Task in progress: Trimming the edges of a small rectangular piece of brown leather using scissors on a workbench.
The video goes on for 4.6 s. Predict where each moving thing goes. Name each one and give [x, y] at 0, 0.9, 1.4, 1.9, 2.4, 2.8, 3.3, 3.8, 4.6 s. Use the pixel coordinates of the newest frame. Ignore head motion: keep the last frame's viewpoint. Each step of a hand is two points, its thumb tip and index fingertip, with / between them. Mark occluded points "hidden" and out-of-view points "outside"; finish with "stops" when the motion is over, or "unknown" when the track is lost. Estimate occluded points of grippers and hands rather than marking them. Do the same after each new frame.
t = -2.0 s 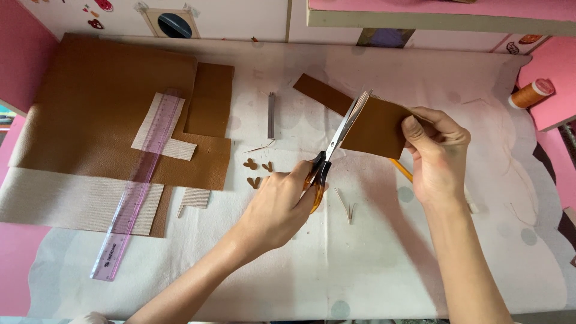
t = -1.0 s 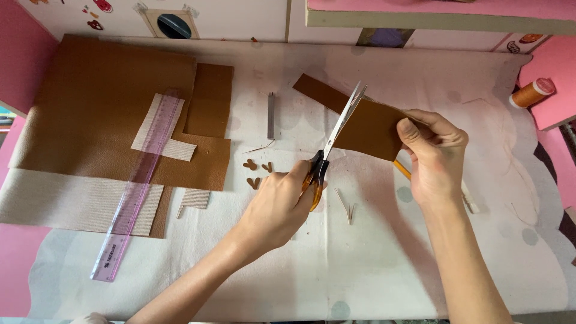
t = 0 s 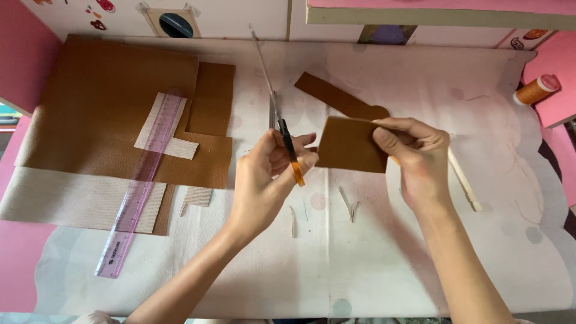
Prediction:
scissors with black and orange handles: [280, 121] [278, 118] [269, 119] [251, 121] [278, 123] [266, 119] [260, 120] [292, 131] [334, 163]
small brown leather rectangle: [354, 145] [337, 169] [337, 169] [331, 153] [341, 160] [328, 177] [325, 177] [354, 148] [416, 113]
left hand: [314, 157]/[302, 152] [310, 158]/[294, 152] [309, 159]/[291, 153] [305, 152]/[285, 149] [321, 157]/[301, 154] [312, 155]/[289, 150] [312, 156]/[288, 150] [320, 174]/[309, 165] [317, 198]/[319, 196]
right hand: [373, 129]/[377, 122] [345, 150]/[346, 146] [348, 144]/[342, 149] [333, 157]/[332, 153] [337, 154]/[343, 145] [316, 175]/[319, 164] [316, 180]/[322, 172] [350, 140]/[354, 139] [417, 107]/[417, 104]

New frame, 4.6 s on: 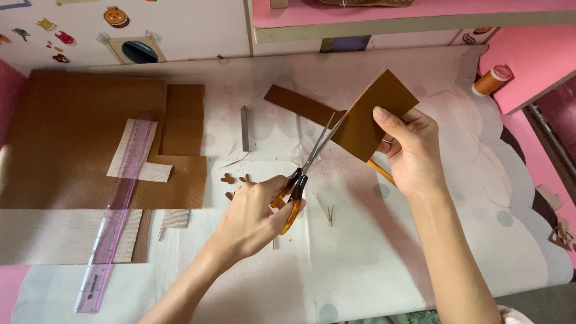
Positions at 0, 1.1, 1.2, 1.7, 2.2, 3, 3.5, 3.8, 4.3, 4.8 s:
small brown leather rectangle: [373, 115] [365, 122] [365, 122] [365, 122] [366, 122] [364, 119] [364, 120] [352, 128] [347, 131] [348, 132]
left hand: [289, 207]/[293, 204] [292, 205]/[294, 191] [292, 204]/[294, 190] [293, 203]/[294, 189] [291, 205]/[293, 191] [285, 197]/[289, 195] [283, 198]/[286, 199] [292, 202]/[293, 198] [286, 199]/[290, 198] [283, 195]/[288, 197]
right hand: [374, 110]/[374, 106] [367, 118]/[366, 117] [366, 117]/[365, 118] [367, 119]/[366, 120] [367, 120]/[366, 121] [365, 115]/[365, 115] [367, 117]/[366, 115] [351, 124]/[350, 118] stops

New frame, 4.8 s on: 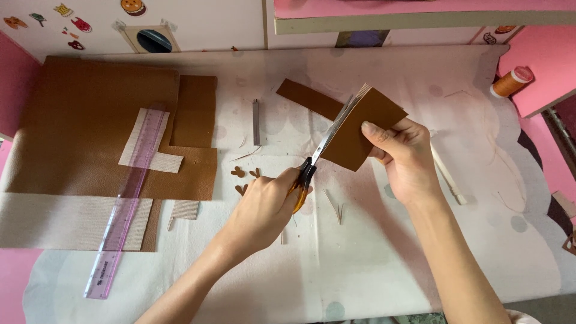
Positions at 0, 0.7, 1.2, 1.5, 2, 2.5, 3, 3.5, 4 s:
scissors with black and orange handles: [315, 157] [266, 137] [270, 137] [264, 135] [251, 136] [244, 134] [239, 118] [244, 122] [247, 122]
small brown leather rectangle: [362, 129] [329, 150] [327, 163] [326, 162] [326, 160] [323, 156] [306, 171] [307, 161] [307, 162]
left hand: [293, 191]/[298, 193] [304, 176]/[284, 167] [302, 180]/[285, 171] [300, 175]/[281, 166] [298, 171]/[277, 163] [297, 169]/[273, 163] [277, 164]/[259, 154] [280, 165]/[261, 155] [280, 165]/[263, 157]
right hand: [364, 125]/[364, 116] [329, 149]/[329, 140] [331, 144]/[335, 146] [338, 145]/[341, 147] [336, 140]/[337, 141] [337, 137]/[337, 138] [331, 167]/[333, 162] [327, 159]/[327, 154] [324, 161]/[322, 153]

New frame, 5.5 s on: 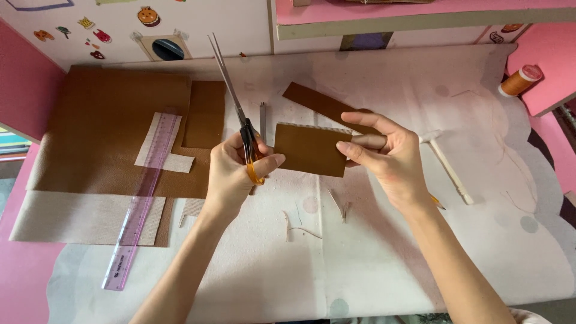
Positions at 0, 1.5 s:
scissors with black and orange handles: [245, 122] [265, 142]
small brown leather rectangle: [311, 149] [314, 181]
left hand: [283, 163]/[265, 155] [293, 175]/[278, 163]
right hand: [342, 147]/[346, 119] [321, 187]/[322, 179]

